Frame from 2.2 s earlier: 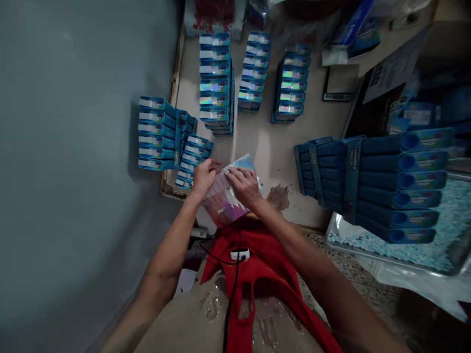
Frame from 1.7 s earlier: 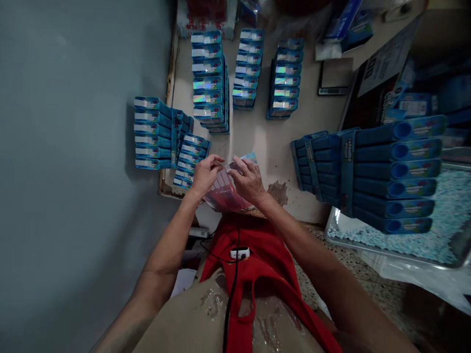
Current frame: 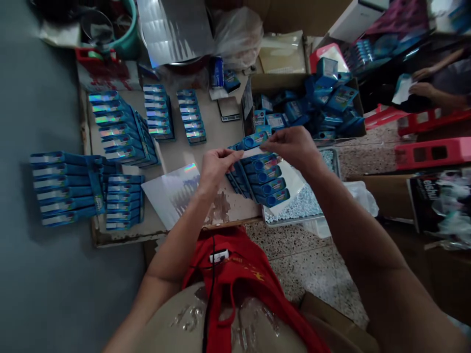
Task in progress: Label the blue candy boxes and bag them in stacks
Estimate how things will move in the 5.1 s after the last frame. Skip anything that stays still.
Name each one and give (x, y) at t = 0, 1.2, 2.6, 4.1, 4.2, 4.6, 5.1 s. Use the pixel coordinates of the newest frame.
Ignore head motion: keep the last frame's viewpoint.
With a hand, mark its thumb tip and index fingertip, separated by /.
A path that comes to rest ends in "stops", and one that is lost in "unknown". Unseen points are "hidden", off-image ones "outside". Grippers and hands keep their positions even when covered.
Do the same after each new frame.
holographic sticker strip: (252, 152) (253, 139) stops
left hand: (247, 151)/(239, 159) (269, 163)/(256, 150) (250, 156)/(243, 163) unknown
right hand: (258, 147)/(265, 151) (253, 124)/(268, 128) (260, 144)/(271, 134) (194, 214)/(192, 210) (199, 217)/(197, 213) (213, 216)/(209, 213) (193, 187)/(189, 180)

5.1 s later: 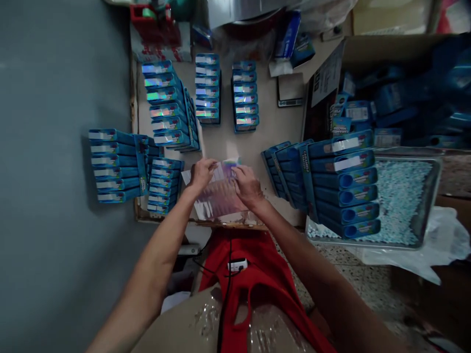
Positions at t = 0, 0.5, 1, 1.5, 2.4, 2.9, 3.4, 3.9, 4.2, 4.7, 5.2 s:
holographic sticker sheet: (218, 190) (221, 195) (214, 179) (214, 179) (214, 179) (214, 179) (214, 179) (214, 179) (214, 179) (214, 179) (217, 185)
holographic sticker strip: hidden hidden (257, 211) (321, 216) (350, 173) (355, 173) stops
holographic sticker strip: hidden hidden hidden hidden hidden hidden (399, 202) (368, 199) (360, 193) (354, 194) (359, 190)
left hand: (217, 165)/(218, 165) (216, 164)/(218, 166) (245, 187)/(249, 186) (310, 209)/(298, 206) (342, 171)/(320, 165) (330, 167)/(310, 165) (377, 205)/(357, 206) (360, 201)/(339, 203) (353, 195)/(333, 197) unknown
right hand: (235, 179)/(230, 170) (232, 184)/(226, 176) (262, 213)/(264, 213) (334, 215)/(333, 221) (358, 165)/(370, 168) (384, 153)/(402, 158) (407, 160)/(405, 169) (382, 183)/(408, 182) (366, 178)/(397, 177) (365, 185)/(380, 184) (317, 203)/(304, 195)

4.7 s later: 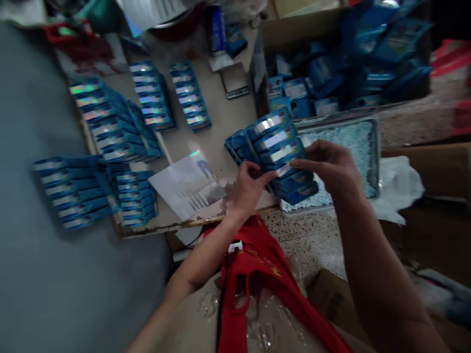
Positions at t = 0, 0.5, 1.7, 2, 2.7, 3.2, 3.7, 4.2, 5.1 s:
holographic sticker strip: hidden hidden (221, 206) (243, 212) (289, 182) (287, 178) (300, 183) (296, 179) (292, 182)
holographic sticker strip: hidden hidden hidden hidden (306, 201) (304, 196) (313, 215) (296, 201) (299, 195)
right hand: (288, 160)/(302, 155) (245, 186)/(233, 182) (224, 206)/(230, 207) (250, 213)/(254, 217) (300, 175)/(305, 180) (293, 174)/(315, 173) (307, 179)/(324, 188) (310, 191)/(328, 183) (322, 162)/(301, 146)

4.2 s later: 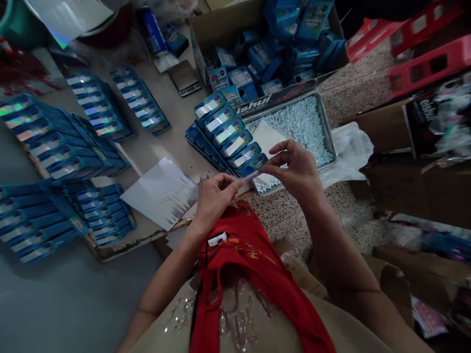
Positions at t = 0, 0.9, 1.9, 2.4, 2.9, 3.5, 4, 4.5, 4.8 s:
holographic sticker sheet: (160, 193) (160, 193) (160, 193) (157, 201) (162, 198) (161, 197) (166, 207) (178, 219) (183, 218)
bundle of six blue candy boxes: (232, 138) (231, 143) (117, 92) (121, 93) stops
holographic sticker strip: (209, 107) (206, 113) (93, 58) (96, 59) (96, 59) (96, 59) hidden hidden hidden
holographic sticker strip: (219, 122) (216, 126) (100, 72) (104, 72) stops
holographic sticker strip: (227, 134) (225, 138) (108, 85) stops
holographic sticker strip: (235, 146) (235, 150) (113, 97) stops
holographic sticker strip: (244, 158) (243, 161) (125, 109) stops
holographic sticker strip: (249, 177) (251, 172) (130, 121) stops
left hand: (244, 181)/(238, 188) (217, 154)/(203, 144) (107, 108)/(106, 103) (150, 211)/(140, 211) (149, 208)/(139, 207) (151, 213)/(145, 207) (144, 212)/(144, 210) (169, 197)/(169, 198) (158, 211)/(153, 216)
right hand: (258, 166)/(271, 155) (262, 137)/(248, 128) (128, 98)/(128, 88) (180, 184)/(184, 182) (182, 182)/(178, 173) (186, 189)/(187, 180) (185, 187)/(187, 188) (178, 193)/(184, 194) (183, 194)/(194, 195)

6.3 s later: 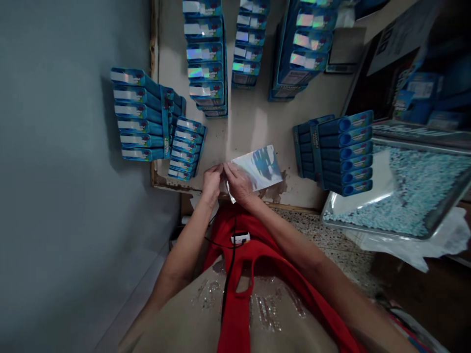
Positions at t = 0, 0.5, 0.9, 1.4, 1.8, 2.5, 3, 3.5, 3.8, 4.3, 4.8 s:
holographic sticker sheet: (255, 172) (246, 177) (249, 163) (249, 163) (249, 163) (249, 163) (249, 163) (249, 163) (249, 163) (249, 163) (251, 166)
holographic sticker strip: hidden hidden (286, 180) (348, 157) (346, 115) (338, 116) (352, 117) stops
holographic sticker strip: hidden hidden (308, 215) (386, 185) hidden hidden (402, 132) (371, 133) (362, 131) (348, 131) (352, 135)
left hand: (227, 163)/(226, 166) (221, 162)/(221, 164) (253, 158)/(247, 153) (352, 156)/(324, 160) (340, 115)/(329, 123) (335, 114)/(320, 123) (382, 118)/(362, 137) (352, 133)/(341, 141) (342, 131)/(336, 138) (334, 132)/(325, 140) (254, 153)/(249, 144)
right hand: (230, 177)/(222, 165) (225, 178)/(228, 180) (294, 186)/(296, 193) (360, 155)/(364, 164) (363, 107)/(364, 111) (351, 108)/(364, 109) (386, 90)/(393, 104) (367, 128)/(383, 114) (360, 122)/(378, 108) (346, 130)/(374, 120) (382, 123)/(390, 113)

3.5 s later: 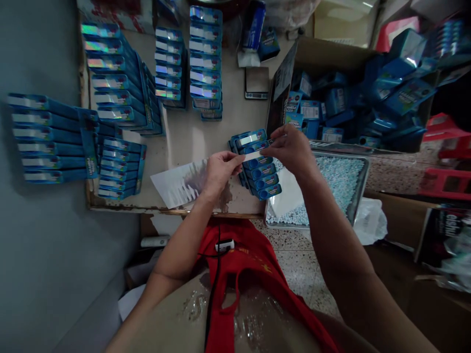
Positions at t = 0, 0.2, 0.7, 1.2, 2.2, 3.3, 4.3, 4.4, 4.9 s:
holographic sticker sheet: (182, 183) (182, 183) (182, 183) (186, 185) (188, 191) (197, 194) (190, 177) stops
holographic sticker strip: hidden hidden hidden hidden hidden hidden (227, 194) (232, 194) (258, 176)
left hand: (247, 155)/(241, 161) (244, 152)/(239, 159) (246, 152)/(242, 159) (193, 172)/(187, 164) (165, 187)/(169, 186) (168, 185)/(173, 182) (218, 195)/(217, 194) (231, 201)/(227, 198) (224, 221)/(220, 226)
right hand: (260, 150)/(269, 139) (258, 144)/(267, 134) (256, 150)/(272, 142) (265, 146)/(271, 138) (177, 199)/(175, 196) (172, 204)/(172, 205) (232, 186)/(236, 189) (237, 186)/(240, 189) (259, 181)/(261, 187)

